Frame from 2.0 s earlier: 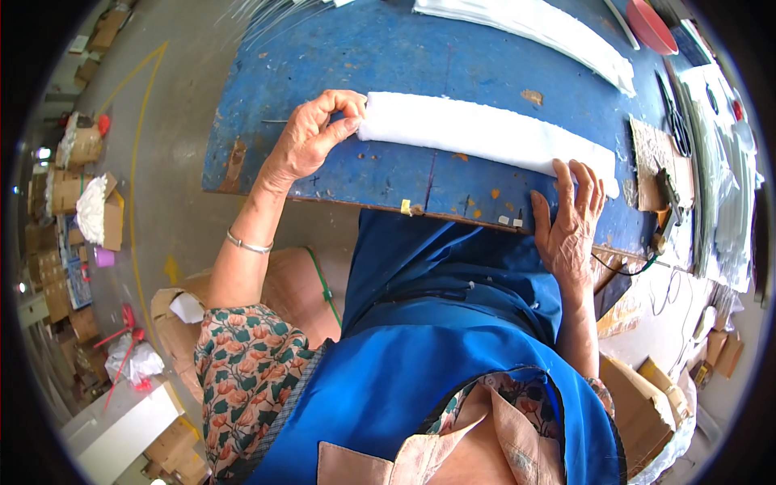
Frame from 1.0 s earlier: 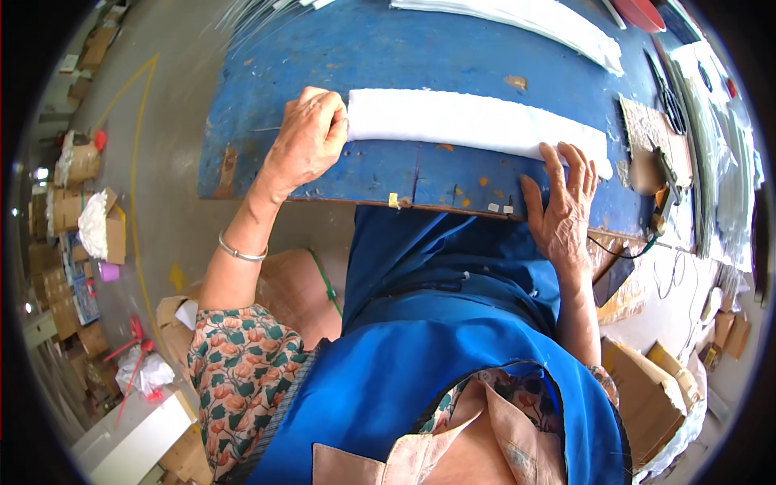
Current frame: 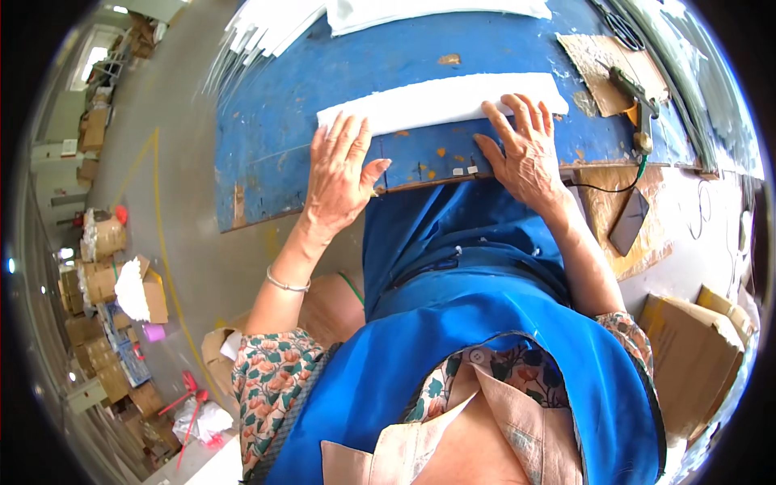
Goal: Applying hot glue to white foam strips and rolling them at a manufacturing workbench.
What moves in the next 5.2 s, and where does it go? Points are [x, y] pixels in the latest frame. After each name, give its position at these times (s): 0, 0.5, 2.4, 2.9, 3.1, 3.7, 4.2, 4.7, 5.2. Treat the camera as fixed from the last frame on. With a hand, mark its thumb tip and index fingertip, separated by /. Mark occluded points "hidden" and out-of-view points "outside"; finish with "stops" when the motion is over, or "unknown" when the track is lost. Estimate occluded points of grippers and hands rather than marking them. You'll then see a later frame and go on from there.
white foam strip with a wire core: [439, 101] [441, 101] [454, 95] [435, 103] [437, 106] stops
left hand: [386, 162]/[364, 122] [397, 146]/[369, 107] [463, 114]/[459, 102] [364, 145]/[353, 120] [359, 149]/[355, 131] [434, 149]/[425, 128] [434, 162]/[418, 163] [417, 157]/[403, 160] [351, 197]/[337, 204]
right hand: [479, 137]/[485, 104] [479, 139]/[484, 104] [497, 122]/[517, 76] [493, 133]/[506, 87] [497, 136]/[507, 89] [493, 210]/[438, 138] [488, 223]/[436, 160] [471, 210]/[413, 159] [400, 236]/[351, 207]

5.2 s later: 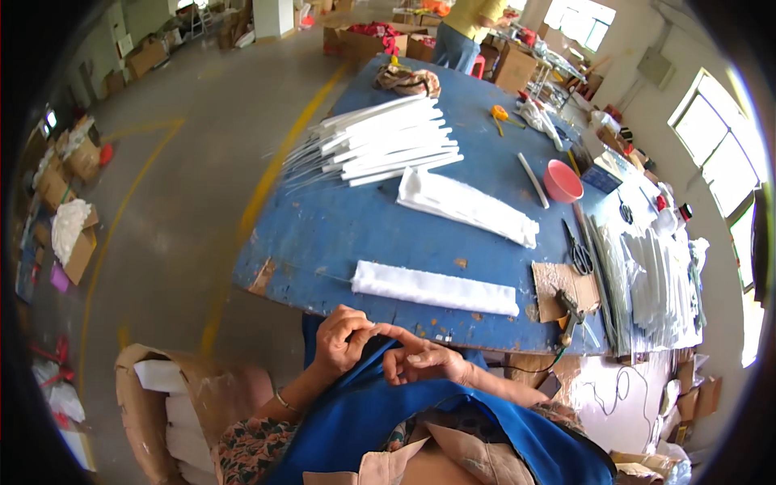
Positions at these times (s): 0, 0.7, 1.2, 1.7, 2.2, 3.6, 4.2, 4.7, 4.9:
white foam strip with a wire core: [436, 289] [436, 289] [436, 289] [436, 289] [436, 289] [436, 289] [443, 303] [439, 296] [436, 296]
left hand: [377, 324]/[369, 324] [372, 319]/[370, 321] [283, 301]/[290, 327] [316, 322]/[331, 315] [367, 311]/[360, 279] [401, 280]/[402, 251] [488, 288]/[489, 281] [494, 301]/[501, 297] [487, 308]/[501, 304]
right hand: [414, 358]/[374, 330] [409, 345]/[369, 316] [453, 338]/[406, 333] [390, 390]/[374, 352] [445, 344]/[454, 320] [513, 319]/[516, 317] [504, 312]/[506, 317] stops

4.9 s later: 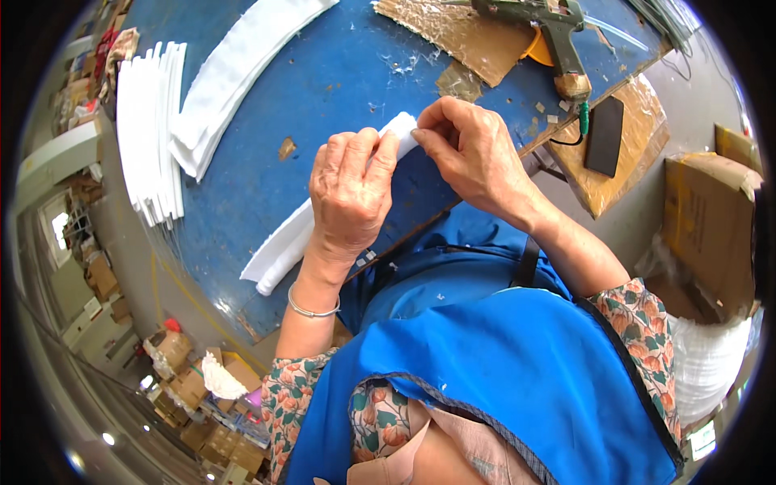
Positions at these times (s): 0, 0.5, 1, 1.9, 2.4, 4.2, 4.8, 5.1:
left hand: [384, 155]/[393, 133] [392, 159]/[400, 137] [397, 160]/[400, 136] [400, 164]/[376, 135] [369, 195]/[347, 166] [347, 198]/[333, 182] [347, 187]/[336, 180] [352, 190]/[342, 184]
right hand: [420, 131]/[426, 125] [426, 129]/[427, 131] [423, 127]/[425, 129] [425, 146]/[431, 136] [433, 176]/[434, 145] [410, 107]/[416, 104] [413, 96]/[423, 95] [415, 96]/[425, 95]

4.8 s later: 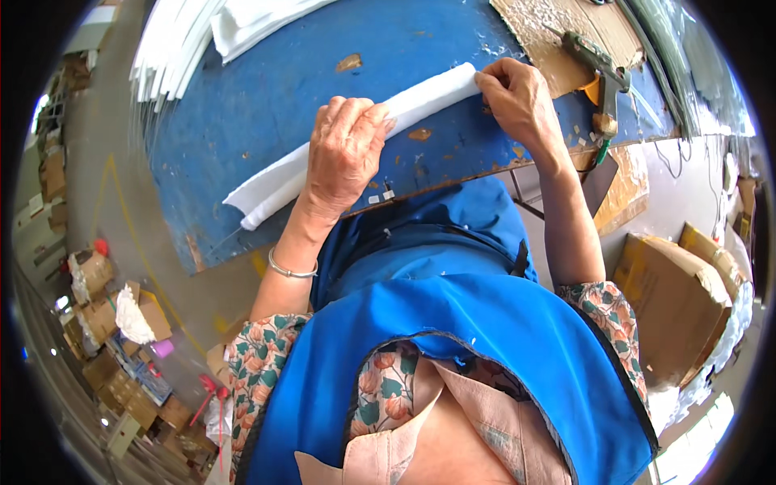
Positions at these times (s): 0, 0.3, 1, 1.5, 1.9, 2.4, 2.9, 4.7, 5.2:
dark green hot glue gun: [604, 68] [604, 68] [604, 68] [604, 68] [604, 68] [600, 64] [586, 80] [459, 151] [470, 144]
left hand: [389, 123]/[386, 110] [391, 128]/[389, 117] [390, 115]/[384, 113] [387, 113]/[382, 112] [387, 111]/[381, 108] [385, 108]/[380, 106] [383, 106]/[380, 104] unknown
right hand: [483, 76]/[484, 82] [483, 77]/[485, 82] [474, 75]/[479, 62] [460, 75]/[456, 64] [530, 51]/[532, 43] [593, 76]/[615, 88] [567, 97]/[588, 83] [464, 162]/[479, 151] [475, 157]/[488, 146]

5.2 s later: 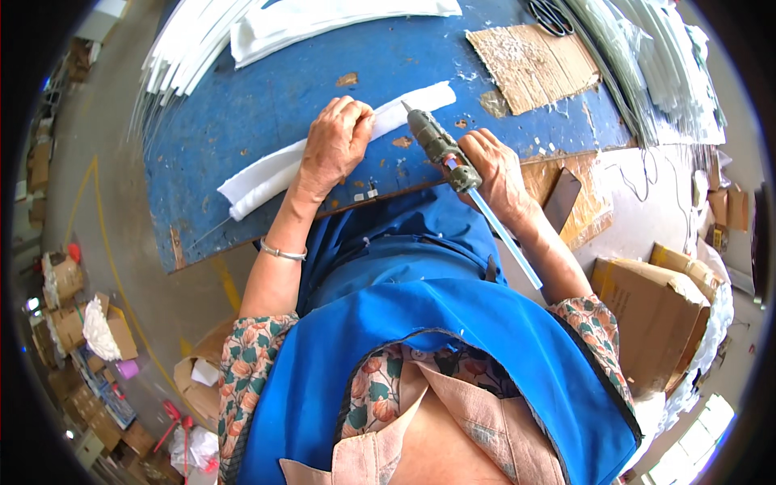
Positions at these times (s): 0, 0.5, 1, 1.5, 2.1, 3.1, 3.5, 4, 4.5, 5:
dark green hot glue gun: [445, 152] [454, 146] [462, 141] [469, 136] [477, 130] [571, 89] stops
left hand: [371, 117]/[366, 120] [370, 117]/[365, 118] [372, 116]/[364, 117] [372, 116]/[364, 117] [370, 117]/[364, 119] [367, 139]/[376, 127] [367, 141]/[378, 130] [362, 145]/[379, 129] [364, 146]/[376, 130] [367, 137]/[372, 125]
right hand: [449, 165]/[461, 156] [456, 165]/[469, 153] [466, 171]/[476, 149] [472, 164]/[483, 147] [470, 145]/[496, 147] [463, 118]/[437, 79] [468, 123]/[443, 86] [464, 126]/[443, 96] [448, 156]/[449, 94] [445, 165]/[441, 97]

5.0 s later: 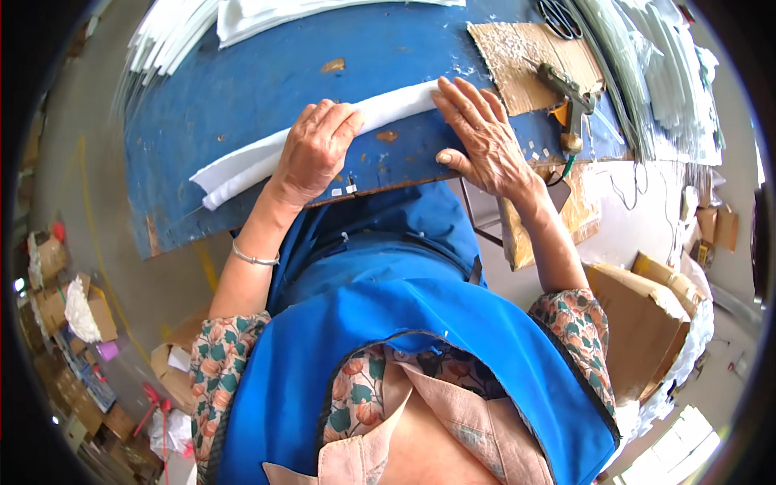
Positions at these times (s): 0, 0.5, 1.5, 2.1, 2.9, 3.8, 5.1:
white foam strip with a wire core: [323, 131] [319, 136] [314, 134] [312, 133] [319, 128] [327, 118] [359, 110]
left hand: [352, 128]/[358, 115] [352, 127]/[360, 115] [337, 131]/[337, 116] [339, 133]/[336, 110] [243, 179]/[200, 144] [253, 187]/[219, 155] [368, 92]/[366, 92]
right hand: [432, 163]/[435, 91] [416, 171]/[415, 96] [381, 184]/[371, 113] [387, 161]/[392, 83] [387, 144]/[382, 95] [452, 84]/[432, 56] [428, 103]/[418, 71]

